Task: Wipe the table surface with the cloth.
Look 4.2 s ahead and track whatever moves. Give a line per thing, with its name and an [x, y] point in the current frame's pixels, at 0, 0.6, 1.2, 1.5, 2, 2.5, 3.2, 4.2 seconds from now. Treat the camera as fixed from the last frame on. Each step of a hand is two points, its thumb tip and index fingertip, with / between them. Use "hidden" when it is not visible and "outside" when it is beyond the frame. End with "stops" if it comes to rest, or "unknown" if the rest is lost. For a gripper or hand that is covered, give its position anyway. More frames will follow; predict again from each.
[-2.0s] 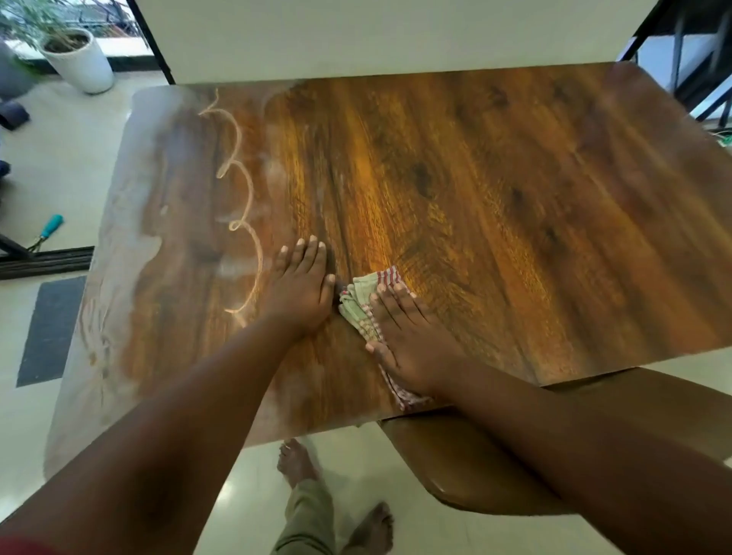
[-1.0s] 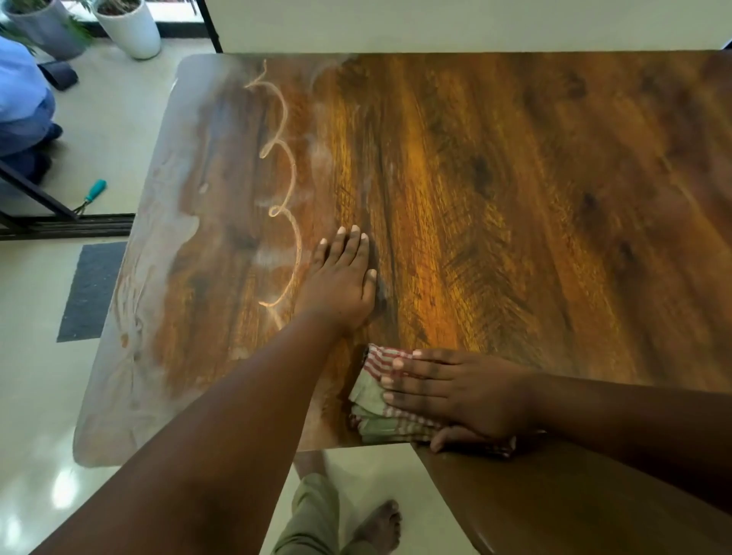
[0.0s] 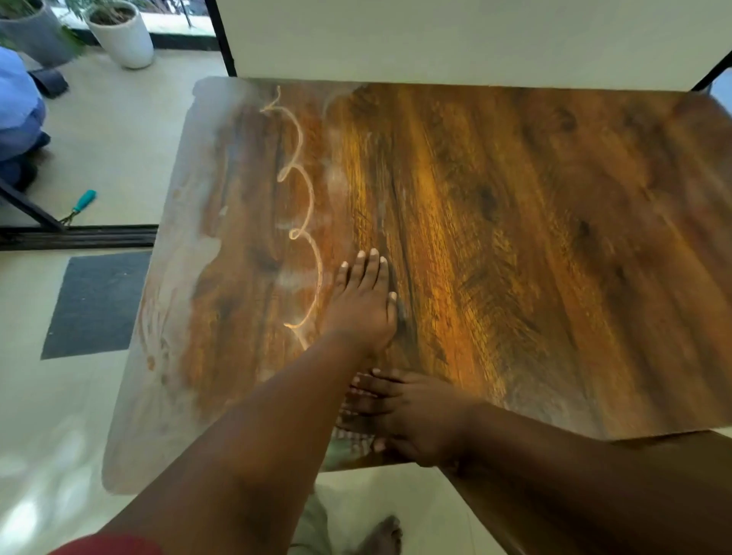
red checkered and green cloth: [372, 429] [387, 332] [388, 335] [386, 261] [376, 175] [363, 139] [360, 159] [327, 94]
left hand: [391, 289]/[379, 254] [299, 239]/[285, 204] [313, 241]/[289, 204] [312, 209]/[290, 181] [299, 161]/[289, 181] [294, 140]/[270, 115] stops
right hand: [376, 432]/[338, 403] [368, 347]/[369, 314] [362, 359]/[375, 326] [364, 277]/[378, 241] [354, 182]/[365, 156] [343, 143]/[354, 120] [337, 160]/[352, 142] [304, 87]/[304, 86]

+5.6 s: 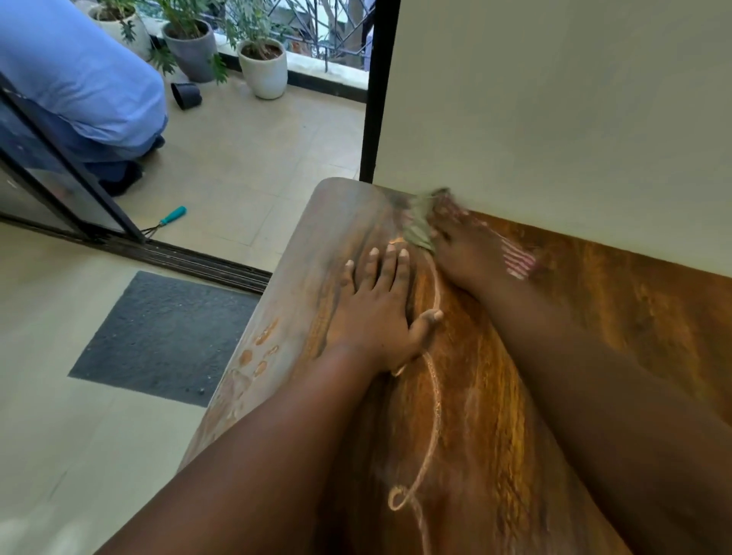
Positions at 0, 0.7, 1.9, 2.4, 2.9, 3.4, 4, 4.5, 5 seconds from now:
red checkered and green cloth: [457, 235] [367, 204] [432, 219] [466, 260] [469, 338] [460, 383] [457, 328] [444, 475] outside
left hand: [437, 304]/[402, 246] [431, 298]/[384, 239] [436, 302]/[389, 244] [441, 307]/[393, 244] [443, 314]/[395, 243] [447, 321]/[401, 246] [356, 375]/[348, 318] [357, 365]/[351, 313] [357, 367]/[352, 313]
right hand: [432, 226]/[426, 207] [352, 206]/[336, 189] [411, 214]/[403, 192] [441, 259]/[440, 229] [431, 342]/[425, 301] [413, 373]/[427, 324] [425, 322]/[439, 285] [405, 464]/[427, 405] outside

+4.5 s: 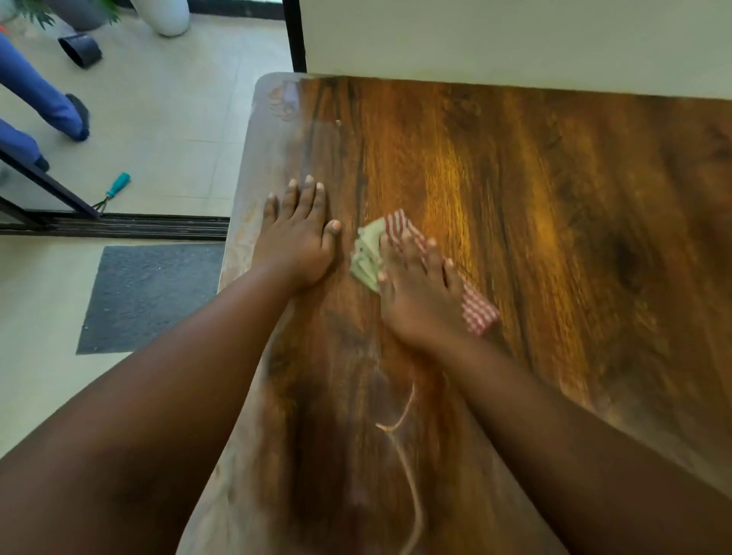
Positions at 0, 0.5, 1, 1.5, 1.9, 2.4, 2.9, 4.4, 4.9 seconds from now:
red checkered and green cloth: [414, 272] [424, 429] [415, 328] [442, 450] outside outside outside outside outside
left hand: [332, 218]/[316, 182] [332, 219]/[317, 181] [333, 230]/[317, 193] [310, 321]/[290, 276] [295, 381]/[273, 334] [299, 428]/[277, 373] [298, 417]/[280, 365] [258, 407]/[272, 343] [268, 402]/[282, 334]
right hand: [384, 271]/[392, 229] [389, 446]/[384, 392] [380, 334]/[383, 290] [406, 451]/[399, 396] outside/[391, 526] outside/[392, 539] outside outside outside/[213, 505]

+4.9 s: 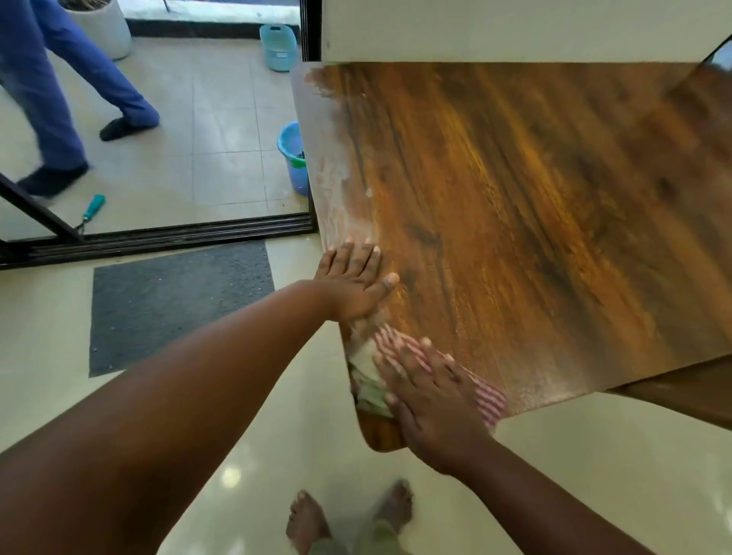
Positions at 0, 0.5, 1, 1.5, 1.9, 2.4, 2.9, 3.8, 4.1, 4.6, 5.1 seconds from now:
red checkered and green cloth: [417, 380] [407, 392] [429, 250] [382, 285] [350, 197] [349, 229] [332, 148] [341, 113] [331, 91] [322, 76] [331, 161]
left hand: [394, 278]/[376, 246] [399, 275]/[378, 244] [359, 250]/[341, 219] [330, 172]/[325, 157] [320, 143]/[319, 162] [317, 119]/[316, 108] [317, 92]/[302, 116] [309, 66]/[305, 91] [291, 44]/[293, 50] [294, 67]/[272, 54] [304, 57]/[295, 61]
right hand: [391, 391]/[379, 348] [385, 411]/[356, 379] [400, 257]/[389, 224] [351, 297]/[332, 266] [321, 193]/[312, 170] [320, 237]/[314, 212] [302, 145]/[298, 122] [313, 112]/[313, 87] [309, 87]/[309, 64] [298, 71]/[300, 54] [308, 157]/[313, 155]

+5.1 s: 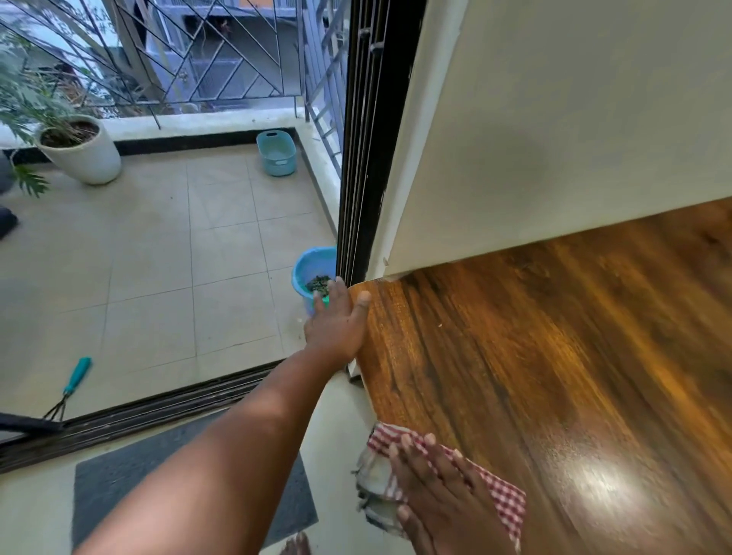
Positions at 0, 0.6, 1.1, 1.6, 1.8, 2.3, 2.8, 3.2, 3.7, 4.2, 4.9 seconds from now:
red checkered and green cloth: [435, 486] [435, 312] [400, 302] [412, 355] [428, 409] outside outside outside outside outside outside
left hand: [361, 290]/[340, 276] [389, 303]/[342, 278] [392, 307]/[342, 283] [389, 324]/[340, 283] [400, 376]/[351, 322] outside/[426, 492] outside outside outside outside outside
right hand: [404, 495]/[396, 451] [408, 310]/[418, 273] [377, 314]/[363, 274] [378, 359]/[379, 319] [389, 415]/[386, 365] outside outside outside outside outside outside

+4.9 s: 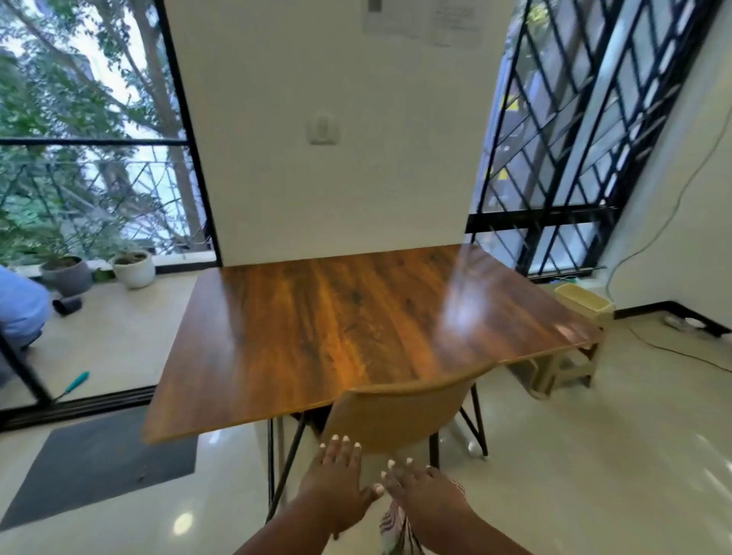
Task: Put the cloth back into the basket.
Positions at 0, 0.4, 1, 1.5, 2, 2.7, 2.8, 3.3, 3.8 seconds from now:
red checkered and green cloth: [398, 529] [565, 510] [708, 455] [705, 373] [703, 351] [647, 301] [636, 297] [597, 272] [587, 281]
left hand: [380, 479]/[356, 436] [553, 461]/[517, 415] [699, 416]/[654, 376] [694, 343]/[665, 316] [704, 315]/[676, 295] [628, 281]/[605, 272] [621, 275]/[598, 267] [595, 263]/[596, 276] [588, 283]/[589, 281]
right hand: [405, 495]/[382, 465] [562, 473]/[540, 443] [718, 434]/[692, 408] [712, 351]/[701, 337] [708, 337]/[694, 323] [645, 293]/[639, 296] [637, 290]/[633, 293] [602, 271]/[598, 276] [597, 284]/[592, 282]

